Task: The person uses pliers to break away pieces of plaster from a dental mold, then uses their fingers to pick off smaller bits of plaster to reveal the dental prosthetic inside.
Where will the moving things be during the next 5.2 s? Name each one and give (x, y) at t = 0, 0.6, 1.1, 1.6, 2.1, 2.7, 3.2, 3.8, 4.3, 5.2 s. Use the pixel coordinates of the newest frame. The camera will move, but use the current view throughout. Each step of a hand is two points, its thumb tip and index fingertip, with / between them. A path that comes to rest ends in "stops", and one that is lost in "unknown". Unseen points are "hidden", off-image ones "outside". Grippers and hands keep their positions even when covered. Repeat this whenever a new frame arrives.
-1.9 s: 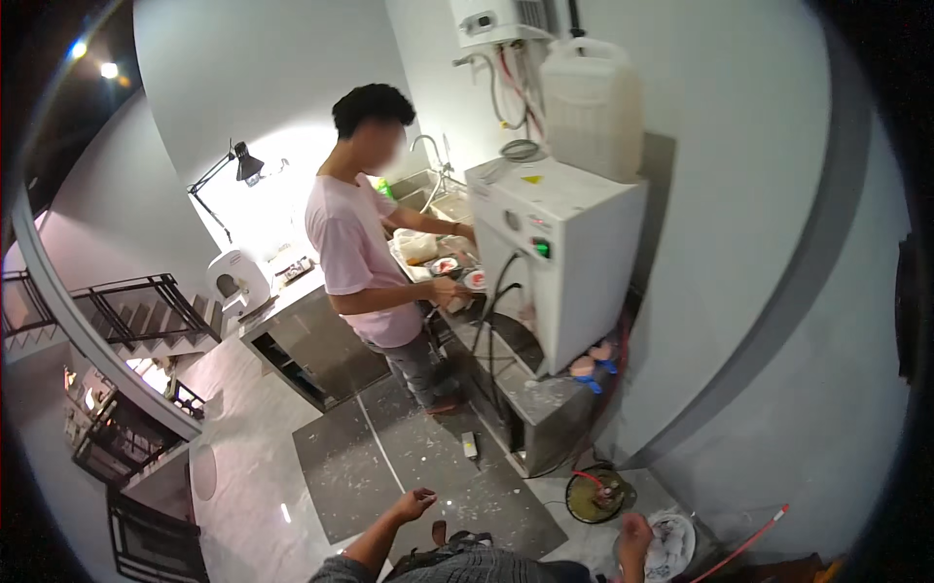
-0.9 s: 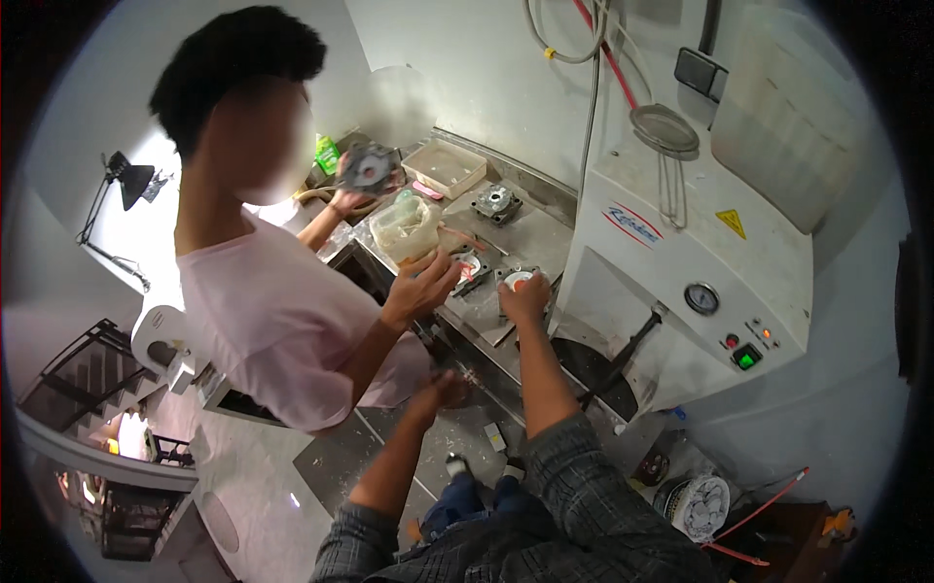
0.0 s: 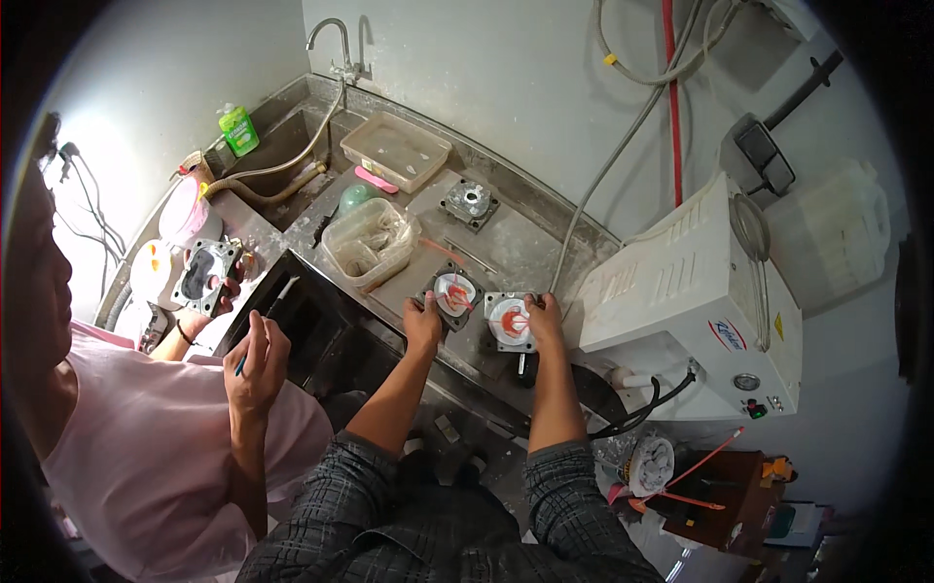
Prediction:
square metal dental flask with wax denture: (454, 296) (442, 435) (548, 541) (599, 555) (630, 580) outside outside outside stops
square metal dental flask with wax denture: (511, 321) (534, 520) (584, 563) (605, 564) (657, 571) outside outside outside stops
left hand: (431, 289)/(423, 309) (395, 383)/(411, 377) (463, 487)/(500, 469) (515, 495)/(559, 487) (561, 520)/(591, 508) outside/(637, 556) outside outside stops
right hand: (525, 294)/(531, 299) (558, 475)/(527, 471) (624, 529)/(565, 529) (627, 535)/(569, 549) (680, 567)/(655, 523) outside/(692, 579) outside outside outside outside

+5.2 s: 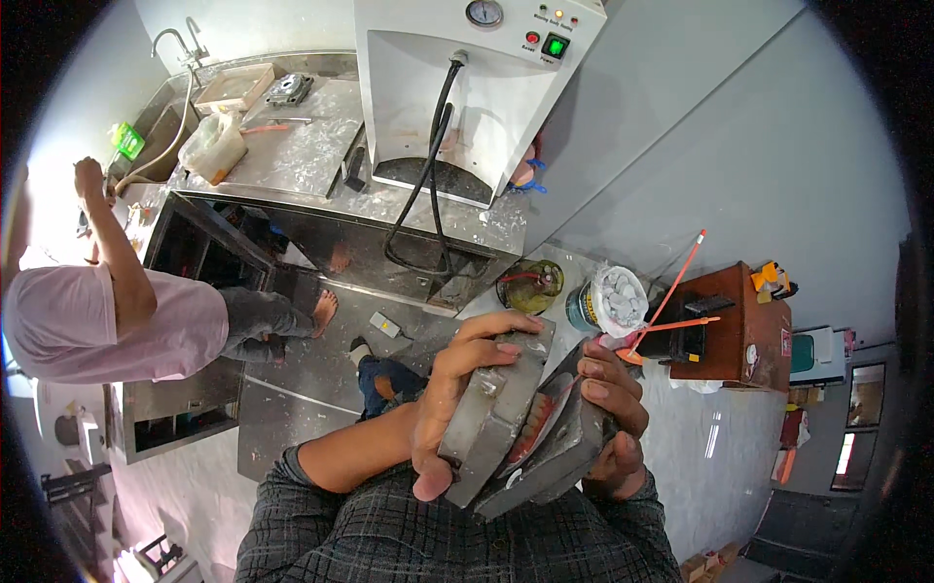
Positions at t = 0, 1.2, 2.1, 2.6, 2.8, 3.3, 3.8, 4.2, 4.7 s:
square metal dental flask with wax denture: (493, 411) (459, 340) (460, 345) (452, 341) (421, 326) (313, 217) (278, 194) (282, 186) (271, 169)
square metal dental flask with wax denture: (547, 437) (596, 383) (601, 382) (590, 385) (577, 380) (505, 320) (409, 261) (402, 268) (397, 265)
left hand: (408, 494)/(511, 346) (390, 282)/(485, 280) (376, 271)/(498, 282) (369, 277)/(488, 284) (347, 283)/(466, 271) (261, 205)/(309, 183) (245, 189)/(274, 174) (249, 182)/(274, 167) (242, 160)/(265, 153)
right hand: (541, 449)/(603, 429) (622, 425)/(607, 332) (637, 412)/(607, 336) (630, 406)/(596, 338) (620, 398)/(584, 334) (560, 326)/(509, 281) (476, 250)/(411, 223) (462, 259)/(409, 234) (468, 267)/(415, 229)

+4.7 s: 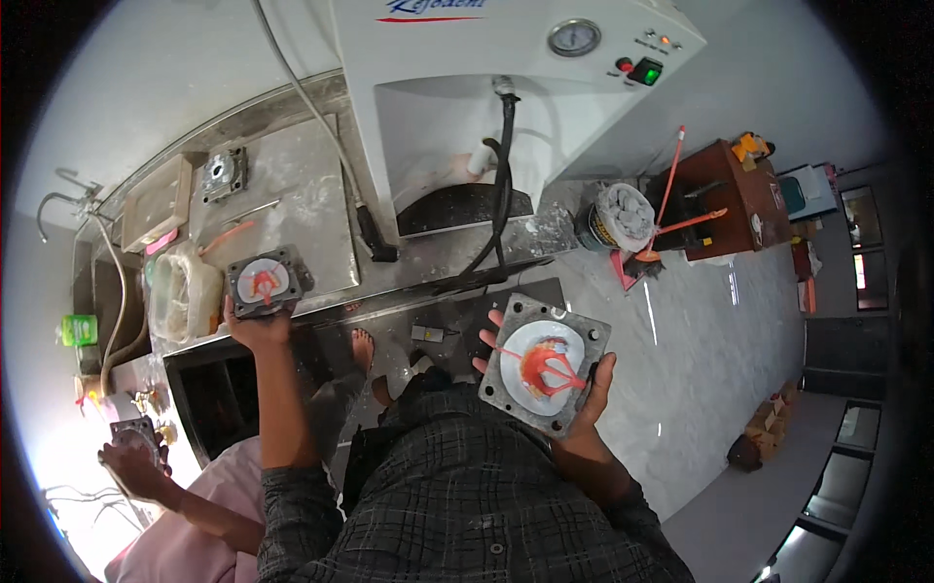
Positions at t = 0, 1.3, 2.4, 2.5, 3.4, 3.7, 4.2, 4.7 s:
square metal dental flask with wax denture: (264, 283) (260, 293) (257, 293) (255, 296) (257, 295) (253, 294) (257, 286) (242, 292)
square metal dental flask with wax denture: (543, 364) (558, 394) (552, 384) (551, 384) (533, 377) (451, 368) (343, 264) (312, 225)
left hand: (228, 296)/(244, 268) (230, 300)/(241, 276) (234, 300)/(247, 277) (233, 301)/(246, 278) (234, 303)/(244, 283) (239, 301)/(252, 280) (254, 299)/(267, 278) (250, 304)/(267, 281)
right hand: (624, 350)/(523, 309) (653, 348)/(529, 289) (675, 380)/(563, 249) unknown

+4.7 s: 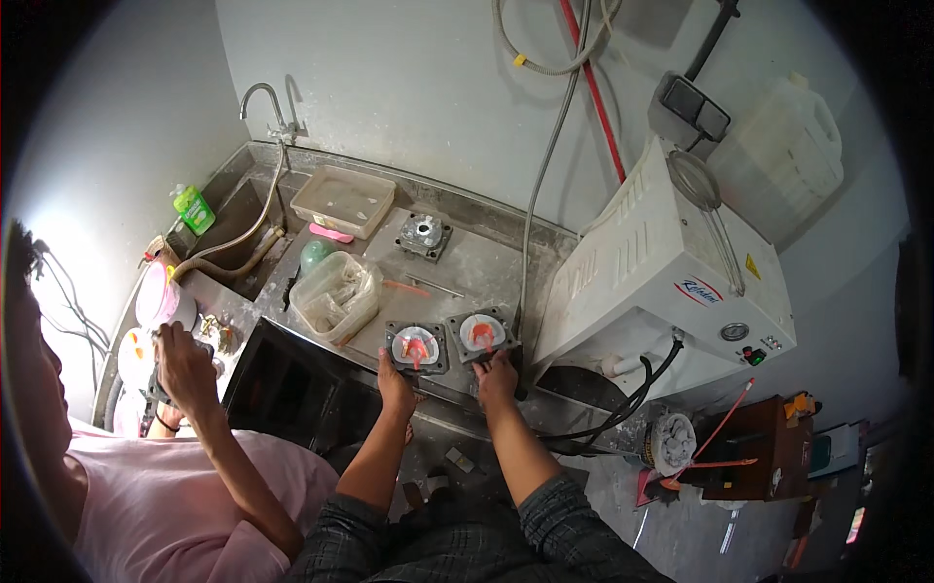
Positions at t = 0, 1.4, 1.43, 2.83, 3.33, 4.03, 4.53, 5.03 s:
square metal dental flask with wax denture: (417, 347) (456, 360) (456, 360) hidden hidden hidden hidden hidden
white and pink plaster dental mold: (775, 474) (775, 474) (775, 474) (775, 474) (774, 471) (810, 461) (787, 455) (775, 450)
steel plaster pliers: (775, 482) (775, 482) (775, 482) (775, 482) (773, 478) (775, 501) (742, 518) (783, 487)
left hand: (378, 348)/(399, 341) (534, 459)/(528, 461) (548, 464)/(543, 466) (754, 486)/(750, 483) (757, 481)/(756, 463) (793, 455)/(789, 455) (765, 454)/(761, 442) (748, 441)/(754, 434)
right hand: (503, 348)/(490, 346) (560, 579)/(563, 577) (569, 579)/(570, 578) (740, 517)/(737, 521) (754, 482)/(755, 486) (769, 500)/(763, 500) (721, 526)/(714, 527) (756, 503)/(751, 493)

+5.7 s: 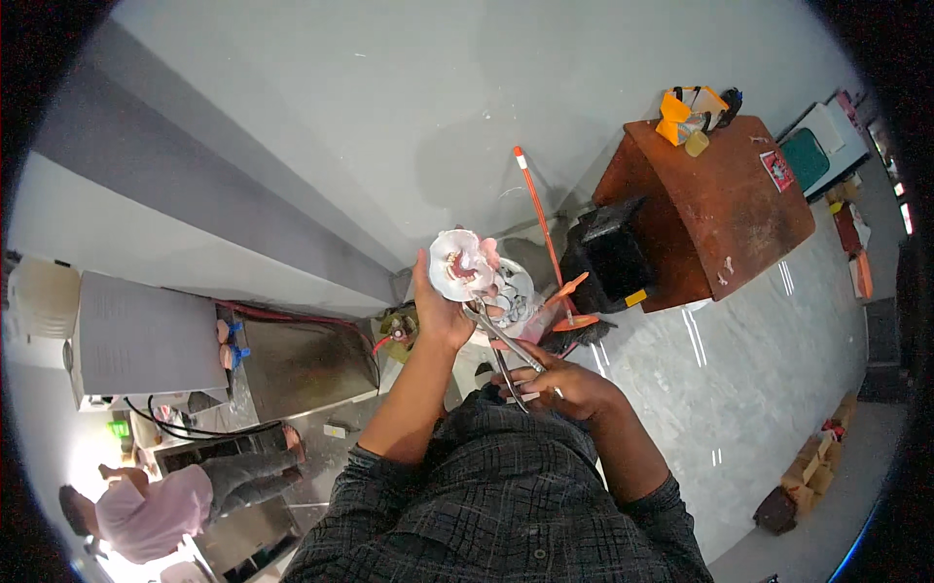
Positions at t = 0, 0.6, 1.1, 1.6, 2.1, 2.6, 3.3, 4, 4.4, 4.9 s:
white and pink plaster dental mold: (461, 264) (470, 271) (473, 271) (461, 253) (475, 264) (482, 262) (479, 250) (440, 230) (449, 245) (475, 252)
steel plaster pliers: (501, 341) (496, 340) (500, 336) (500, 317) (498, 326) (501, 325) (500, 312) (512, 330) (503, 319) (493, 325)
left hand: (419, 249)/(470, 234) (442, 258)/(480, 253) (438, 254)/(479, 248) (424, 239)/(467, 234) (445, 242)/(484, 243) (454, 241)/(486, 240) (448, 235)/(484, 227) (409, 232)/(430, 201) (400, 233)/(434, 209) (433, 231)/(486, 222)
right hand: (523, 388)/(506, 343) (498, 361)/(494, 362) (494, 380)/(505, 377) (504, 352)/(510, 330) (499, 344)/(499, 315) (499, 353)/(493, 357) (493, 332)/(506, 359) (523, 356)/(532, 355) (510, 358)/(505, 321) (502, 356)/(492, 335)

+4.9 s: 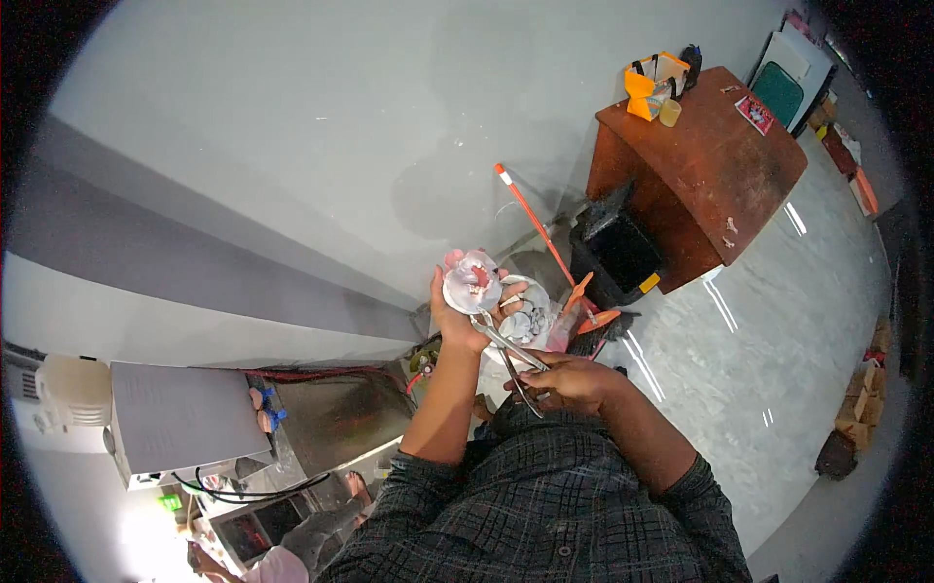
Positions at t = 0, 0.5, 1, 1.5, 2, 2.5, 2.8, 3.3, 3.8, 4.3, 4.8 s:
white and pink plaster dental mold: (471, 283) (484, 291) (485, 300) (484, 292) (453, 282) (465, 281) (469, 282) (471, 279) (467, 285) (465, 294) (447, 304)
steel plaster pliers: (505, 348) (515, 353) (511, 364) (515, 350) (518, 324) (509, 333) (511, 331) (511, 329) (505, 327) (503, 331) (523, 308)
left hand: (430, 271)/(478, 250) (455, 276)/(493, 270) (465, 288)/(491, 287) (466, 281)/(491, 281) (412, 267)/(452, 265) (424, 267)/(472, 257) (428, 268)/(470, 257) (443, 265)/(475, 255) (433, 275)/(463, 252) (433, 289)/(460, 264) (430, 304)/(441, 287)
right hand: (519, 375)/(509, 356) (527, 367)/(512, 357) (529, 378)/(513, 388) (515, 387)/(532, 396) (528, 352)/(528, 335) (515, 349)/(506, 342) (518, 370)/(514, 370) (512, 380)/(533, 379) (511, 356)/(521, 371) (516, 357)/(529, 365) (522, 341)/(530, 343)

